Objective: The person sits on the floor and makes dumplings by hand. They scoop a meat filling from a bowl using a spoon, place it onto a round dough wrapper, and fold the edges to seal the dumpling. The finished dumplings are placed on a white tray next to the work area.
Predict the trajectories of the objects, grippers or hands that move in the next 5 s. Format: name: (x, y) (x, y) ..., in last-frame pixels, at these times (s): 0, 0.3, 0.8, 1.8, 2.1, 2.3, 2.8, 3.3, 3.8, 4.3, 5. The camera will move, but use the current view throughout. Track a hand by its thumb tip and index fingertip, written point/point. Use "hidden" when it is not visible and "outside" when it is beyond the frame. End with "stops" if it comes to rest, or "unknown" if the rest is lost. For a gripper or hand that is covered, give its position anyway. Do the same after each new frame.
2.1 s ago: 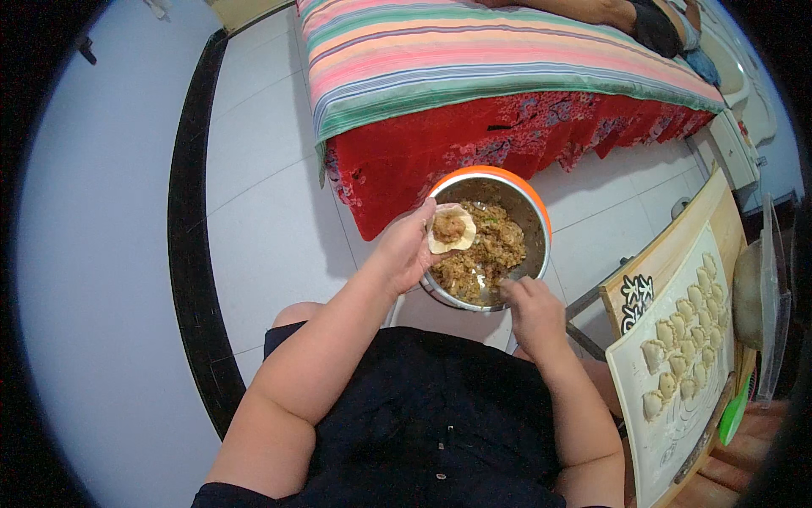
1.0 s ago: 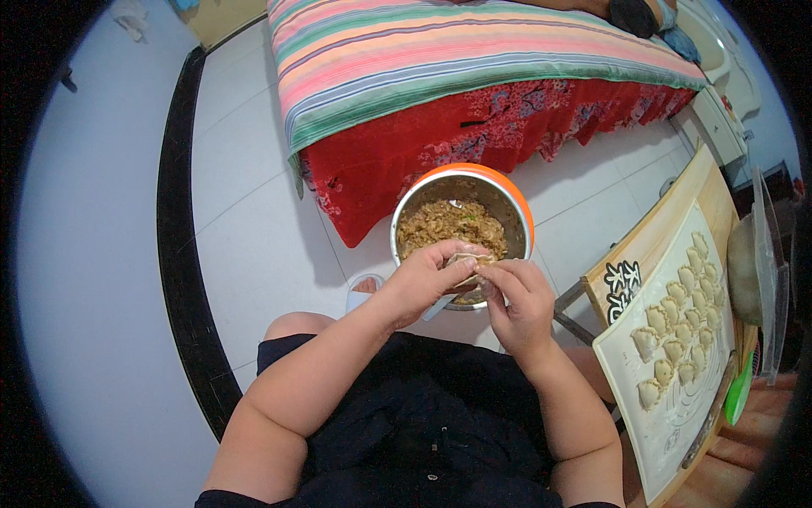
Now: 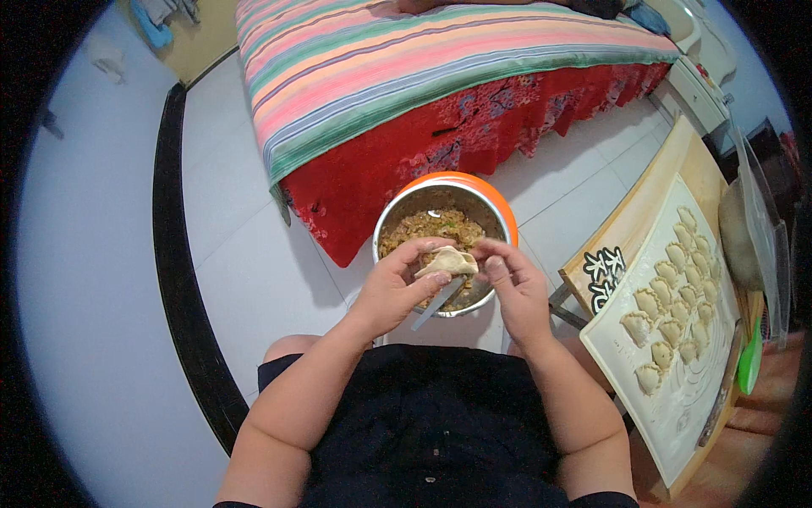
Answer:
dumpling wrapper with meat filling: (448, 263) (447, 264) (450, 269) (456, 285) (455, 282) (454, 283) (455, 286) (459, 286) (453, 270) (459, 279) (465, 271)
left hand: (447, 280)/(450, 246) (446, 281)/(447, 247) (446, 287)/(449, 254) (452, 303)/(451, 273) (450, 299)/(450, 271) (450, 301)/(451, 277) (456, 305)/(456, 282) (454, 303)/(462, 272) (462, 292)/(466, 257) (464, 298)/(471, 264) (464, 290)/(474, 265)
right hand: (483, 262)/(479, 248) (475, 276)/(476, 264) (480, 277)/(482, 257) (481, 284)/(479, 272) (481, 289)/(479, 273) (478, 291)/(476, 271) (477, 291)/(477, 273) (477, 288)/(475, 275) (477, 287)/(474, 260) (475, 291)/(467, 274) (483, 284)/(483, 264)

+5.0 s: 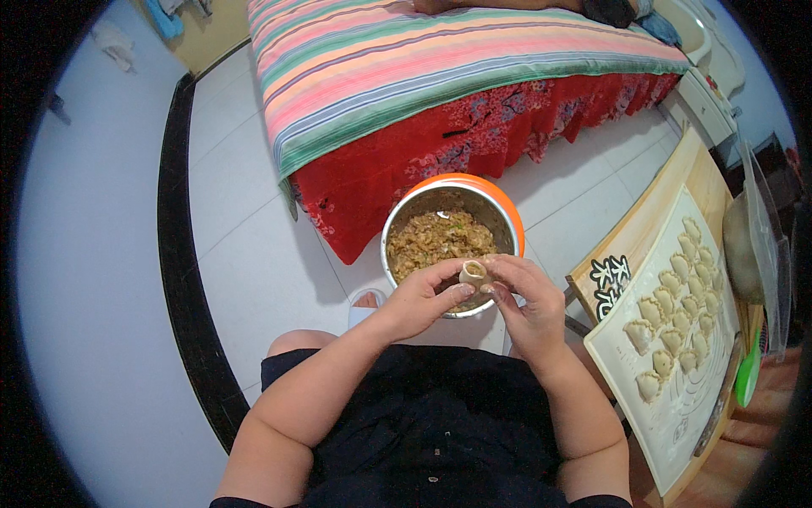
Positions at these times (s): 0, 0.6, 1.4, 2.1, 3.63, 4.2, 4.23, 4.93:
dumpling wrapper with meat filling: (475, 273) (475, 283) (475, 291) (469, 294) (470, 278) stops
right hand: (491, 286)/(493, 266) (490, 286)/(495, 272) (488, 285)/(493, 269) (483, 283)/(486, 250) (490, 279)/(497, 242) (489, 280)/(495, 247) (489, 280)/(495, 247) (493, 276)/(508, 240)

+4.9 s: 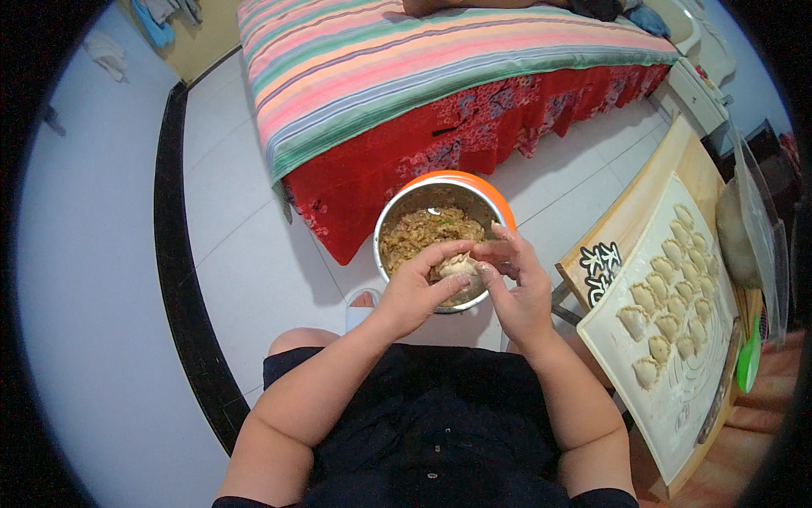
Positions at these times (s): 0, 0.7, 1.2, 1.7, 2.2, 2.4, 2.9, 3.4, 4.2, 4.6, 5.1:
dumpling wrapper with meat filling: (459, 271) (546, 392) (619, 468) (635, 440) (677, 375) stops
round dough wrapper: hidden hidden hidden (726, 327) (726, 327) (726, 327) (726, 327) (726, 327) (719, 315) (736, 319) (666, 375)
left hand: (468, 280)/(471, 247) (554, 386)/(559, 351) (619, 456)/(628, 424) (636, 443)/(639, 402) (666, 373)/(695, 332) (668, 362)/(700, 323) (649, 320)/(657, 302) (649, 327)/(654, 312) (650, 297)/(658, 280) (626, 305)/(629, 282) (665, 368)/(671, 349)
right hand: (482, 266)/(494, 230) (572, 377)/(598, 340) (624, 460)/(652, 435) (660, 456)/(672, 438) (657, 456)/(668, 443) (667, 427)/(678, 412) (672, 372)/(680, 353) (703, 385)/(712, 372) (720, 318)/(721, 304) (732, 320)/(733, 314) (687, 374)/(665, 365)

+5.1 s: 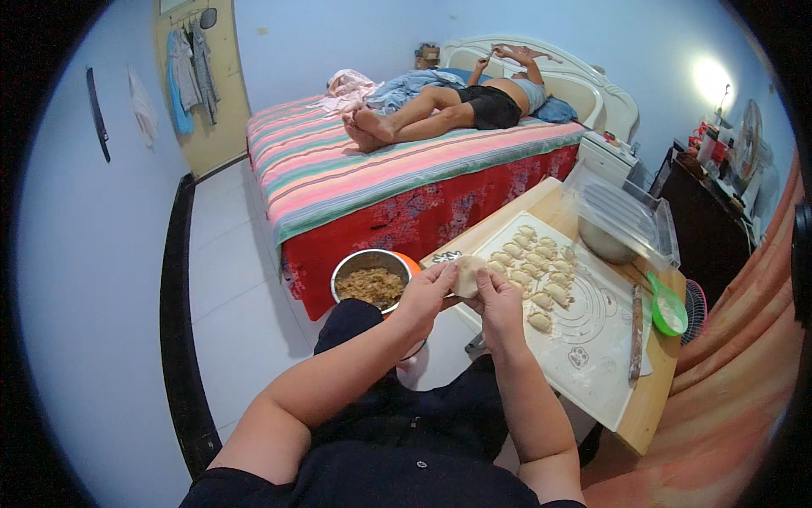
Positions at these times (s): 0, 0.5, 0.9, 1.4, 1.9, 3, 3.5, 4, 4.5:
round dough wrapper: (468, 276) (391, 300) (366, 301) (364, 301) (361, 302) (326, 286) stops
flat metal filling spoon: (362, 309) (362, 309) (362, 309) (362, 309) hidden (404, 304) (391, 305) (383, 302) (392, 297)
left hand: (452, 263)/(468, 264) (383, 280)/(399, 287) (365, 296)/(373, 291) (352, 294)/(357, 284) (360, 298)/(370, 301) (318, 280)/(330, 278) stops
right hand: (480, 269)/(468, 273) (397, 292)/(391, 295) (371, 312)/(379, 296) (378, 300)/(368, 309) (368, 296)/(364, 295) (406, 293)/(410, 296) (394, 301)/(395, 303) (388, 300)/(382, 294) (401, 299)/(400, 296)

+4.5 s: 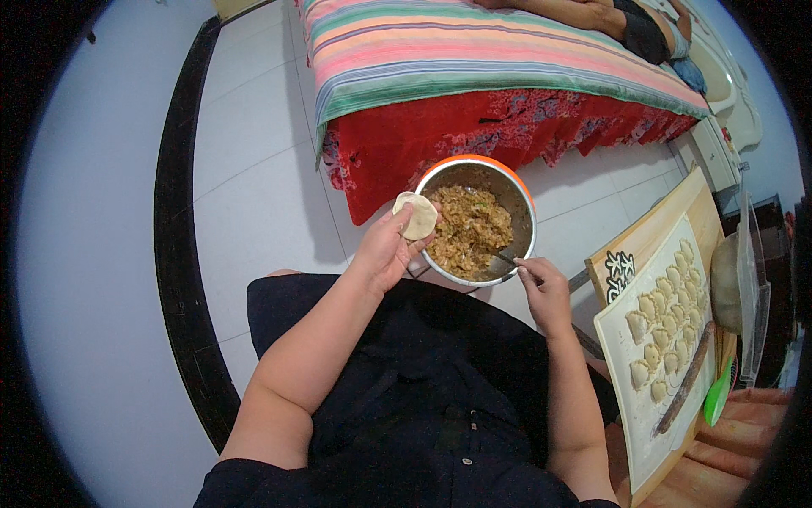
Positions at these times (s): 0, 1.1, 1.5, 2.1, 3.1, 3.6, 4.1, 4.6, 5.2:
round dough wrapper: (415, 216) (416, 220) (445, 244) (445, 241) (451, 247) (456, 256) (438, 237) (459, 246) (520, 306)
flat metal filling spoon: (506, 259) (507, 253) (510, 251) (495, 252) (480, 273) (510, 272) (516, 254) (501, 267) (501, 255)
left hand: (404, 203)/(422, 202) (405, 207)/(423, 203) (428, 217)/(451, 219) (422, 215)/(453, 219) (433, 218)/(464, 226) (445, 223)/(476, 238) (424, 212)/(452, 219) (450, 226)/(470, 225) (526, 292)/(538, 288)
right hand: (520, 271)/(519, 262) (542, 259)/(528, 258) (543, 261)/(529, 257) (514, 293)/(515, 277) (505, 316)/(502, 304) (557, 276)/(543, 271) (547, 269)/(540, 261) (510, 294)/(501, 275) (532, 332)/(532, 324)

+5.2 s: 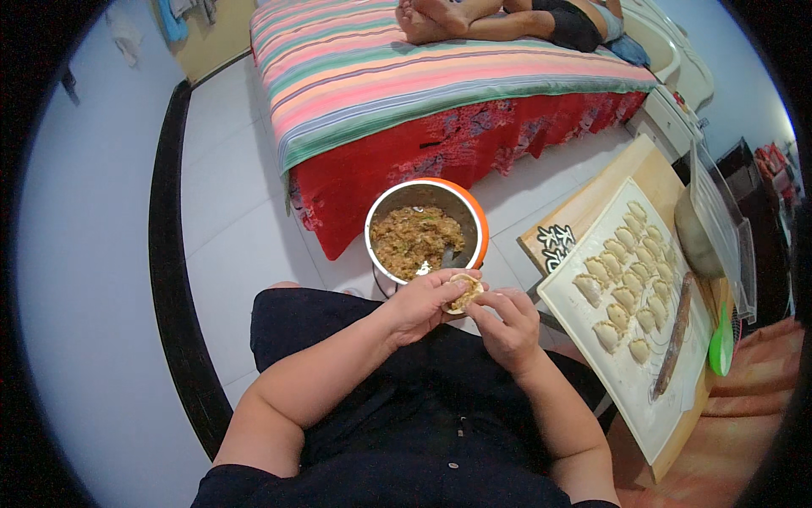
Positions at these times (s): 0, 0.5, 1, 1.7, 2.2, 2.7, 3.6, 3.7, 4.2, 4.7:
round dough wrapper: (462, 292) (489, 287) (491, 292) (392, 231) (396, 240) (412, 250) (424, 261) (425, 262) (422, 258) (416, 254)
flat metal filling spoon: (449, 259) (449, 259) (449, 259) (445, 271) (474, 253) (462, 259) (452, 257) (459, 255) (459, 260) (461, 270)
left hand: (465, 278)/(480, 276) (490, 273)/(501, 270) (501, 291)/(506, 273) (374, 217)/(393, 214) (378, 228)/(398, 223) (391, 232)/(412, 232) (413, 242)/(429, 246) (410, 242)/(426, 246) (400, 232)/(424, 242) (401, 238)/(414, 240)
right hand: (478, 313)/(472, 304) (504, 298)/(511, 288) (507, 302)/(512, 291) (459, 306)/(447, 280) (481, 268)/(480, 267) (491, 282)/(482, 268) (483, 279)/(473, 268) (484, 276)/(477, 264) (487, 272)/(475, 262) (501, 269)/(485, 270)

